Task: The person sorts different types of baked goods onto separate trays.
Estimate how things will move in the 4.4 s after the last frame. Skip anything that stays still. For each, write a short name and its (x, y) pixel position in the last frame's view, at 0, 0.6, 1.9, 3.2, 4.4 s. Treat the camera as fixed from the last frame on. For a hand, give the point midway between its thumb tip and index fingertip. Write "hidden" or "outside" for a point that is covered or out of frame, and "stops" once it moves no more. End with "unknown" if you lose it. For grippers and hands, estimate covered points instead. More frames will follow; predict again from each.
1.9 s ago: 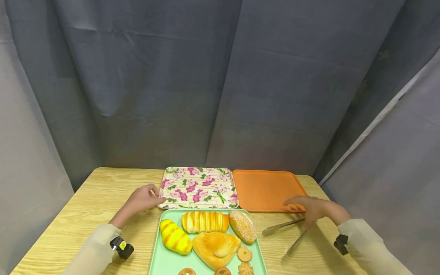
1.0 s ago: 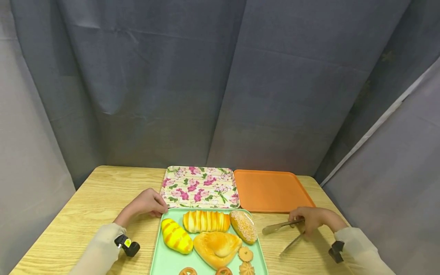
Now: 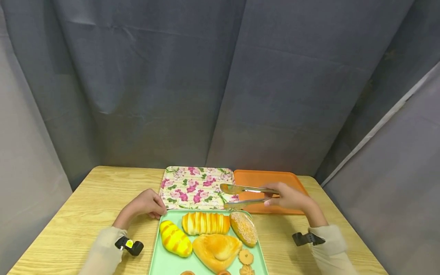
metal serving tongs: (252, 196) (227, 202) (224, 207) (300, 174) (303, 183)
long ridged bread loaf: (206, 224) (206, 224) (206, 222) (285, 173) (290, 183)
right hand: (266, 196) (244, 199) (240, 203) (313, 178) (315, 187)

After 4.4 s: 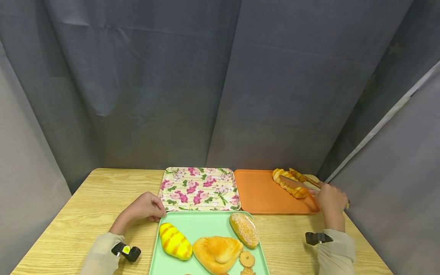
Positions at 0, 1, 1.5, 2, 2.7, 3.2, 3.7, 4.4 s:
metal serving tongs: (305, 182) (296, 177) (271, 190) (262, 208) (255, 208) (267, 178) (282, 176) (290, 181)
oval sesame bread roll: (244, 230) (244, 230) (244, 230) (244, 230) (241, 226) (247, 184) (270, 181) (280, 185)
right hand: (318, 187) (309, 181) (289, 192) (280, 206) (273, 203) (284, 180) (298, 177) (301, 182)

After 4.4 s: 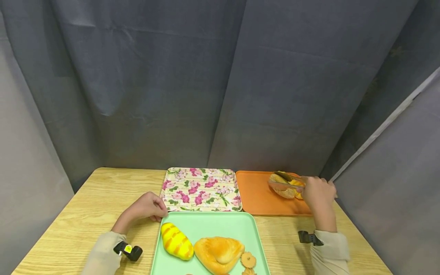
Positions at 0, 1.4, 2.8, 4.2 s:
metal serving tongs: (291, 183) (289, 184) (207, 211) (200, 222)
right hand: (303, 183) (300, 186) (227, 208) (226, 223)

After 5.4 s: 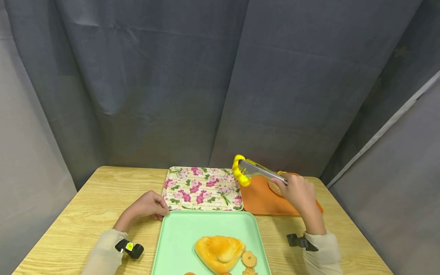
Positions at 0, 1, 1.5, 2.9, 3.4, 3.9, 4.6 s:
metal serving tongs: (265, 172) (265, 179) (266, 181) (237, 199) (240, 224) (236, 227) (239, 213)
yellow striped bread roll: (241, 170) (248, 181) stops
triangular golden pastry: (220, 253) (220, 253) (220, 253) (220, 253) (220, 253) (219, 253) (220, 234)
right hand: (280, 181) (284, 189) (284, 191) (258, 198) (260, 215) (256, 216) (259, 204)

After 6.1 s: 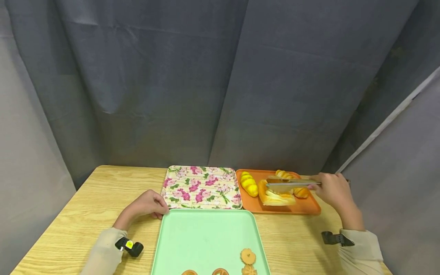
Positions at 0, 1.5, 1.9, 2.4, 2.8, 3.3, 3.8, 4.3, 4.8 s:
metal serving tongs: (293, 183) (293, 184) (259, 184) (213, 222) (211, 242) (204, 242) (201, 249) (197, 239) (199, 233)
pretzel-shaped cookie: (189, 273) (189, 273) (189, 273) (189, 273) (189, 273) (189, 273) (182, 269) (178, 251) (181, 239)
right hand: (312, 183) (307, 183) (277, 183) (233, 215) (229, 234) (226, 235) (225, 240) (220, 237) (223, 232)

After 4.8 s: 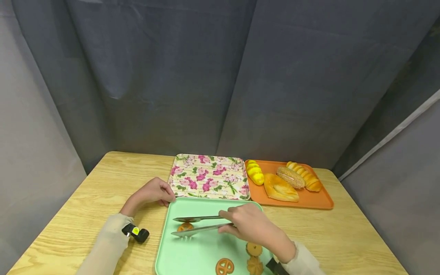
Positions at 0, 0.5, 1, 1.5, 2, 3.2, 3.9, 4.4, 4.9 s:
metal serving tongs: (203, 224) (216, 193) (245, 169) (247, 176) (251, 169) (235, 220) (239, 233) (230, 232) (229, 239)
pretzel-shaped cookie: (185, 229) (198, 191) (230, 162) (233, 178) stops
pretzel-shaped cookie: (225, 267) (225, 267) (225, 267) (225, 267) (225, 267) (225, 267) (225, 267) (213, 263) (211, 265)
right hand: (228, 224) (239, 199) (259, 179) (261, 184) (264, 178) (260, 207) (257, 223) (252, 219) (246, 223)

